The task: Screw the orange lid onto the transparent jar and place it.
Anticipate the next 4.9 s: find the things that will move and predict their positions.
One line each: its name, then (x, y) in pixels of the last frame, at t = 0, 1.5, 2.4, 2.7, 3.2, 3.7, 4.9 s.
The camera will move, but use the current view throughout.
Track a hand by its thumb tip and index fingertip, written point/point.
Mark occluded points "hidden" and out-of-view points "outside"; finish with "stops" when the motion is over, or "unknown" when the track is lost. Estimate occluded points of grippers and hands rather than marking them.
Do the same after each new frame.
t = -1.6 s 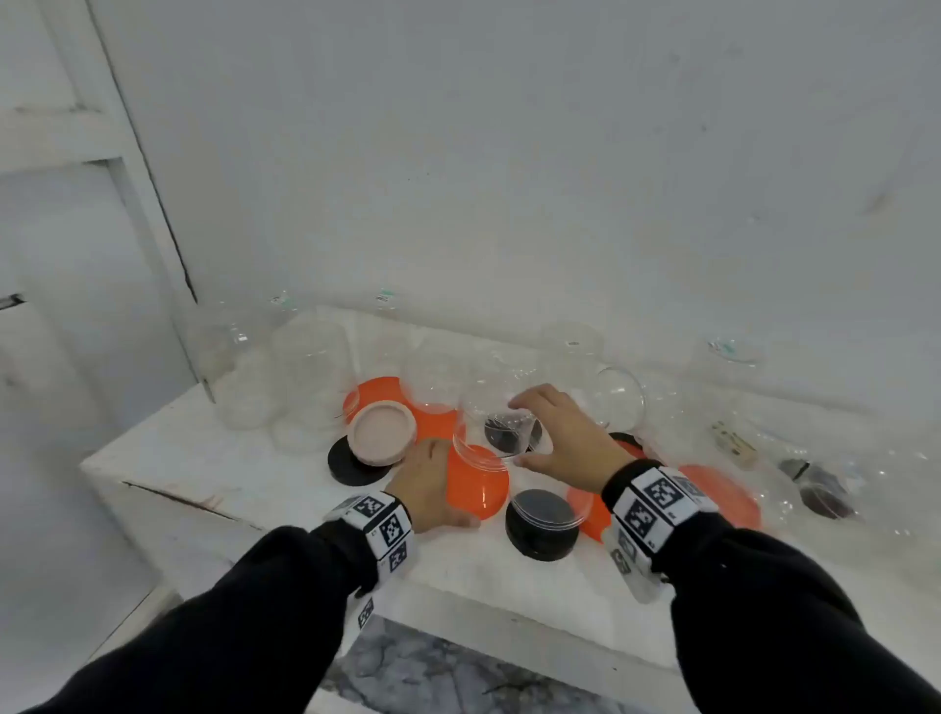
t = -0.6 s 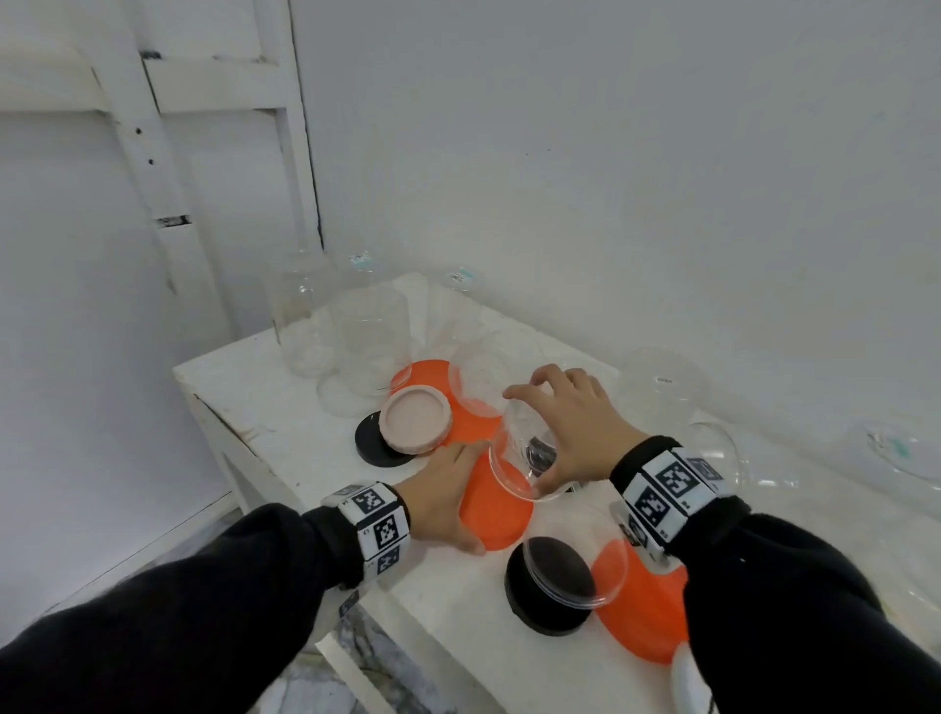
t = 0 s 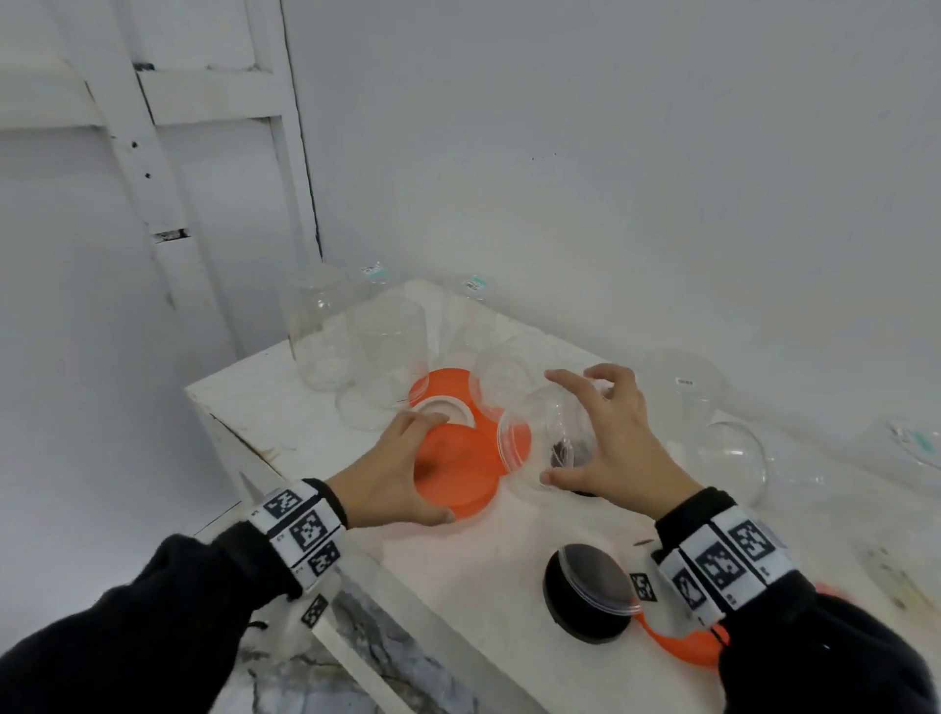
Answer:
orange screw lid: (457, 470) (446, 415) (506, 476) (506, 476) (491, 476) (493, 481) (498, 489)
small transparent jar: (548, 437) (495, 498) (507, 534) (503, 534) (497, 531) (494, 533) (498, 541)
left hand: (459, 520)/(449, 412) (443, 459)/(446, 368) (493, 530)/(508, 417) (480, 543)/(487, 420) (490, 535)/(499, 440) (492, 537)/(498, 442) (495, 541)/(508, 451)
right hand: (538, 475)/(545, 373) (469, 542)/(533, 460) (488, 546)/(529, 472) (501, 542)/(550, 436) (486, 517)/(468, 413) (503, 526)/(460, 432) (519, 540)/(459, 447)

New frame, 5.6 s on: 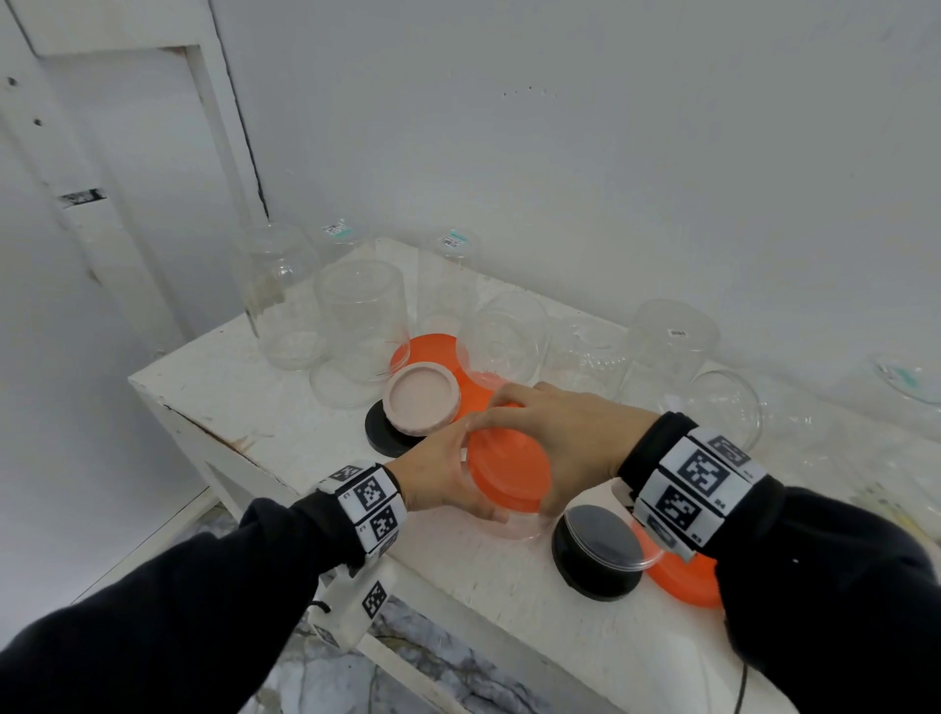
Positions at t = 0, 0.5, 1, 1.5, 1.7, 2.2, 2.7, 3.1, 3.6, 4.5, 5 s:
orange screw lid: (509, 465) (508, 466) (508, 469) (506, 459) (511, 470) (506, 463) (515, 464) (671, 402) (810, 309) (740, 314) (733, 326)
small transparent jar: (515, 518) (515, 519) (514, 520) (517, 521) (515, 520) (516, 522) (518, 514) (614, 428) (760, 335) (722, 357) (719, 368)
left hand: (513, 516)/(513, 420) (515, 523)/(508, 418) (514, 523)/(509, 424) (516, 521)/(506, 419) (517, 523)/(510, 420) (519, 523)/(513, 422) (521, 533)/(519, 419) (573, 415)/(573, 374) (647, 353)/(635, 312) (649, 355)/(623, 328) (647, 353)/(623, 328)
right hand: (531, 516)/(461, 425) (515, 521)/(459, 425) (521, 514)/(459, 428) (492, 502)/(482, 409) (528, 522)/(460, 430) (500, 515)/(472, 420) (506, 514)/(495, 407) (634, 449)/(664, 329) (778, 346)/(840, 245) (743, 337)/(730, 282) (735, 347)/(722, 296)

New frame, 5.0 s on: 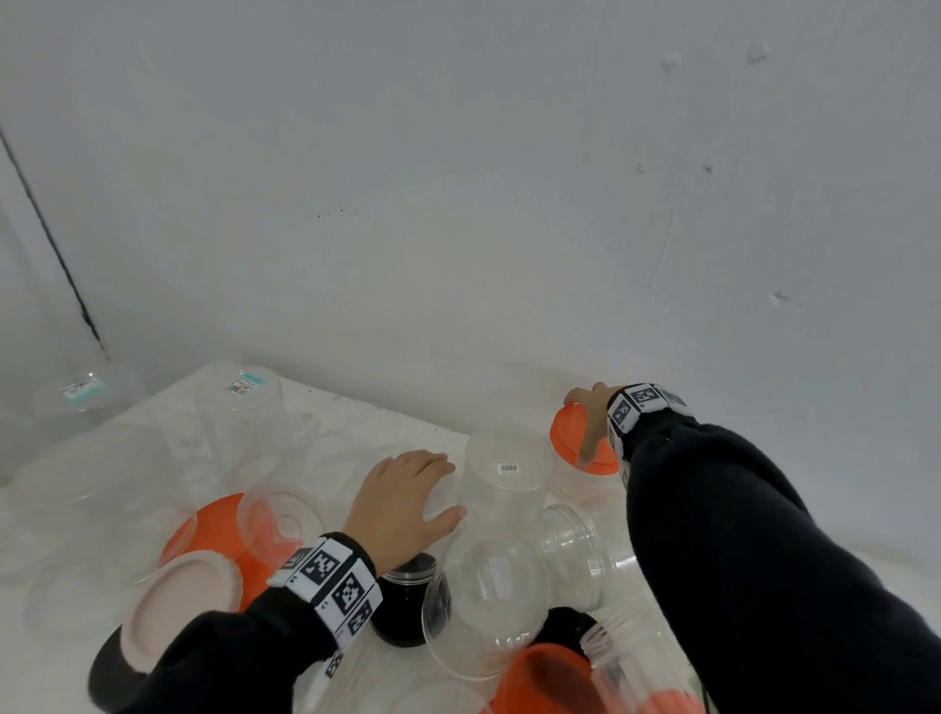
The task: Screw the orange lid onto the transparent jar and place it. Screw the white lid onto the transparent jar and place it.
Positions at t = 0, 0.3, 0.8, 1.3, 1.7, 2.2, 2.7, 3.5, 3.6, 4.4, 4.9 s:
tall transparent jar: (644, 667) (644, 667) (644, 667) (644, 667) (644, 667) (724, 685) outside outside outside outside outside
left hand: (463, 509)/(455, 463) (462, 509)/(454, 464) (459, 506)/(452, 457) (460, 496)/(450, 458) (459, 517)/(463, 479) outside outside outside outside/(600, 709) outside outside
right hand: (578, 468)/(566, 405) (568, 463)/(566, 398) (575, 392)/(583, 355) (624, 696)/(627, 576) outside/(668, 617) outside/(806, 644) outside outside outside outside outside

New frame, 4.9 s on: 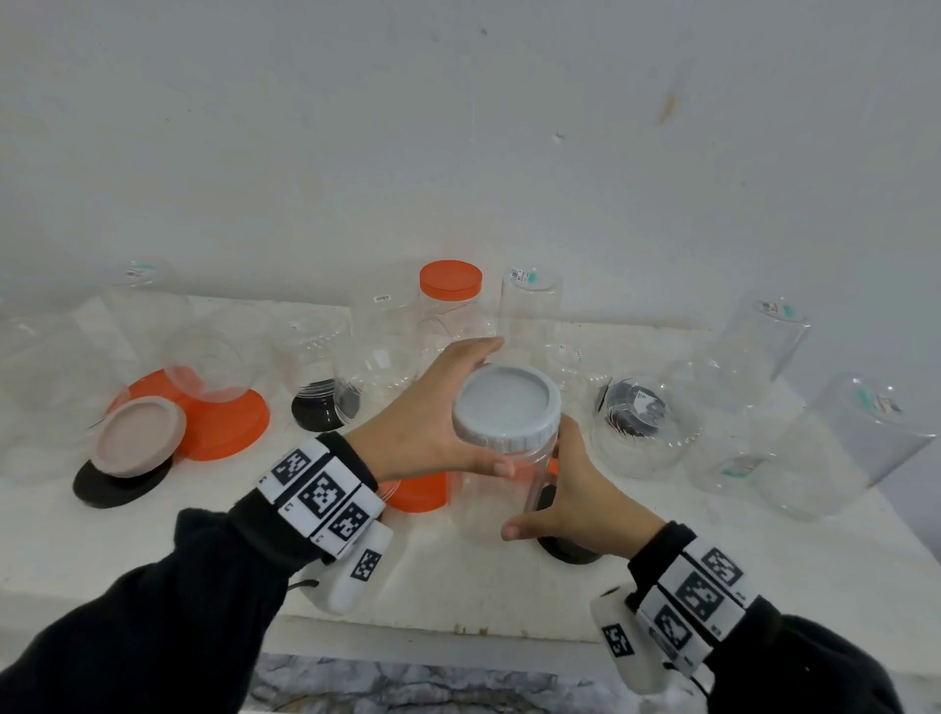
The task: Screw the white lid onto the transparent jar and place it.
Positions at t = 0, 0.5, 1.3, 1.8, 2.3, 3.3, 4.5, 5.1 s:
white screw lid: (507, 406) (498, 405) (496, 415) (498, 415) (495, 422) (491, 423) (442, 258) (225, 179)
tall transparent jar: (503, 483) (496, 485) (497, 491) (498, 490) (496, 491) (500, 493) (383, 324) (186, 220)
left hand: (524, 476)/(506, 340) (521, 477)/(479, 364) (515, 472)/(495, 381) (523, 488)/(500, 394) (508, 489)/(502, 403) (513, 485)/(503, 395) (296, 361)/(280, 337) (39, 314)/(29, 303)
right hand: (493, 533)/(529, 404) (491, 456)/(459, 358) (531, 451)/(438, 397) (539, 452)/(443, 402) (542, 454)/(442, 414) (475, 469)/(433, 389) (394, 282)/(399, 208) (191, 188)/(214, 140)

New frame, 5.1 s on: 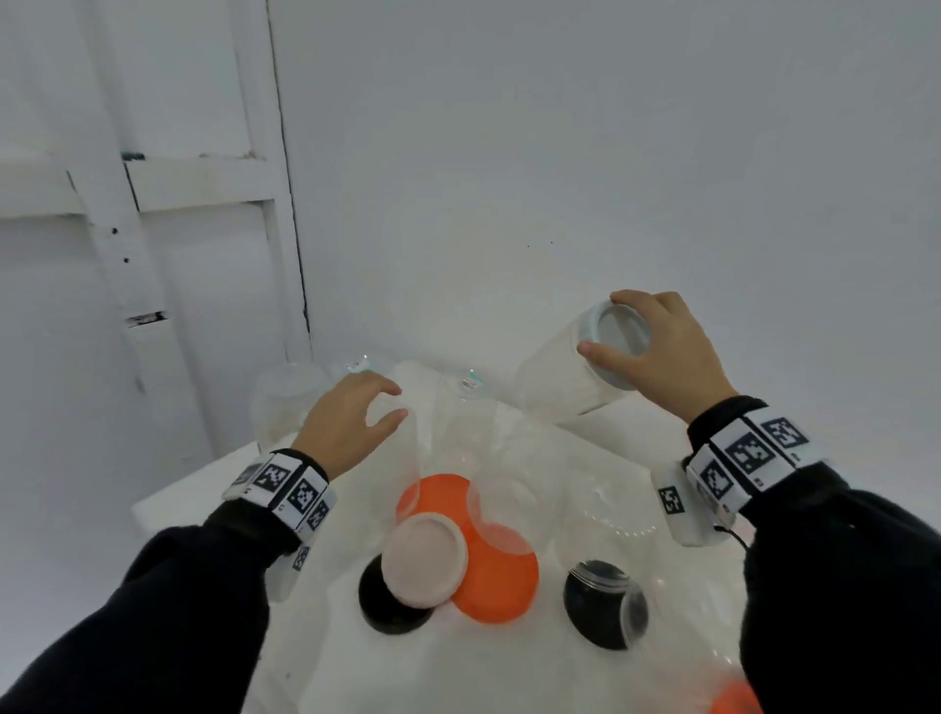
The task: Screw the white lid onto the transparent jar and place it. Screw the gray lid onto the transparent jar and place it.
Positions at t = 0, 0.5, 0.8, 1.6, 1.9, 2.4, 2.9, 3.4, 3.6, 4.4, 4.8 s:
white screw lid: (617, 342) (533, 303) (494, 317) (468, 317) stops
tall transparent jar: (568, 375) (505, 340) (480, 354) (463, 359) stops
wide transparent jar: (518, 498) (518, 498) (518, 498) (518, 498) (518, 498) (518, 498) (518, 498) (507, 487) (503, 487) (600, 473) (825, 692)
left hand: (402, 410)/(396, 395) (398, 404)/(410, 399) (401, 406)/(409, 403) (397, 399)/(410, 402) (397, 400)/(409, 403) (392, 398)/(407, 399) (396, 401)/(405, 397) (397, 405)/(403, 397) (394, 405)/(400, 395) (581, 563)/(568, 408) outside/(834, 584)
right hand: (582, 344)/(611, 297) (502, 302)/(526, 273) (468, 324)/(483, 296) (456, 332)/(464, 316) (462, 330)/(466, 320) (503, 310)/(500, 297) (509, 545)/(464, 445) (537, 524)/(458, 463) (527, 526)/(465, 455) (599, 561)/(643, 392) outside/(838, 569)

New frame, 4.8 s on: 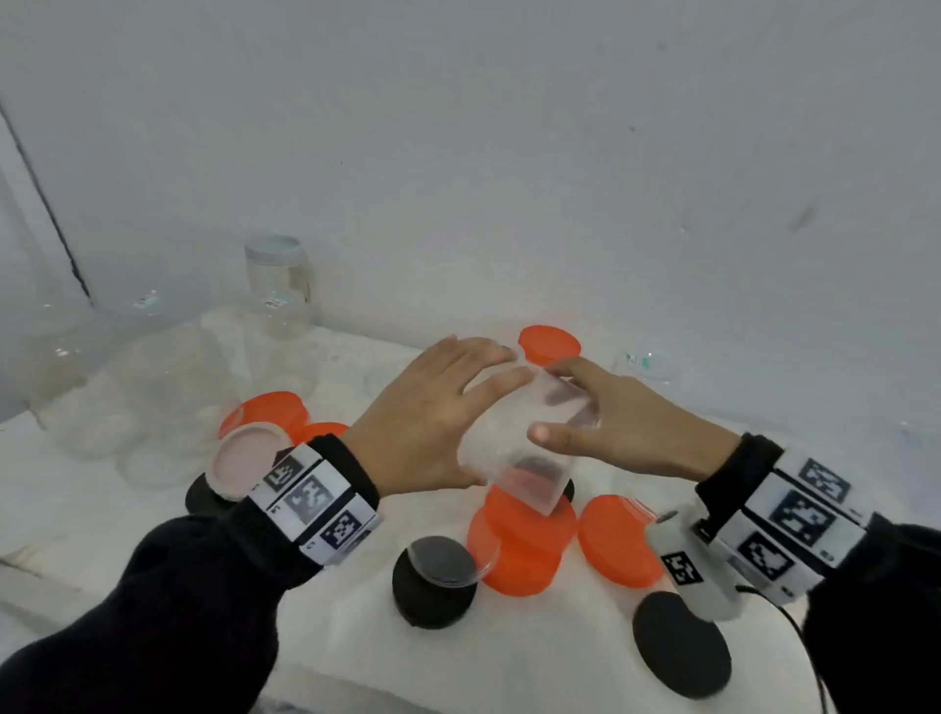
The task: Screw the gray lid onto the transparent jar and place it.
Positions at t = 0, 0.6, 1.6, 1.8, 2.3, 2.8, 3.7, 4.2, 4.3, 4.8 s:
translucent gray lid: (454, 549) (459, 539) (491, 482) (550, 501) (608, 547) (609, 550) (582, 551) stops
wide transparent jar: (525, 436) (618, 545) (612, 581) (618, 592) (612, 620) (619, 625) (613, 638) stops
left hand: (499, 472)/(523, 368) (485, 590)/(474, 470) (532, 558)/(501, 443) (594, 590)/(568, 461) (651, 642)/(629, 511) (651, 649)/(627, 502) (634, 640)/(584, 505) (635, 642)/(588, 512) (635, 644)/(588, 512) (637, 645)/(584, 505)
right hand: (522, 428)/(534, 364) (618, 589)/(640, 489) (609, 642)/(632, 527) (618, 644)/(641, 538) (610, 654)/(627, 548) (613, 665)/(627, 537) (640, 630)/(551, 527) (598, 624)/(558, 502) (614, 636)/(545, 529) (613, 628)/(552, 530)

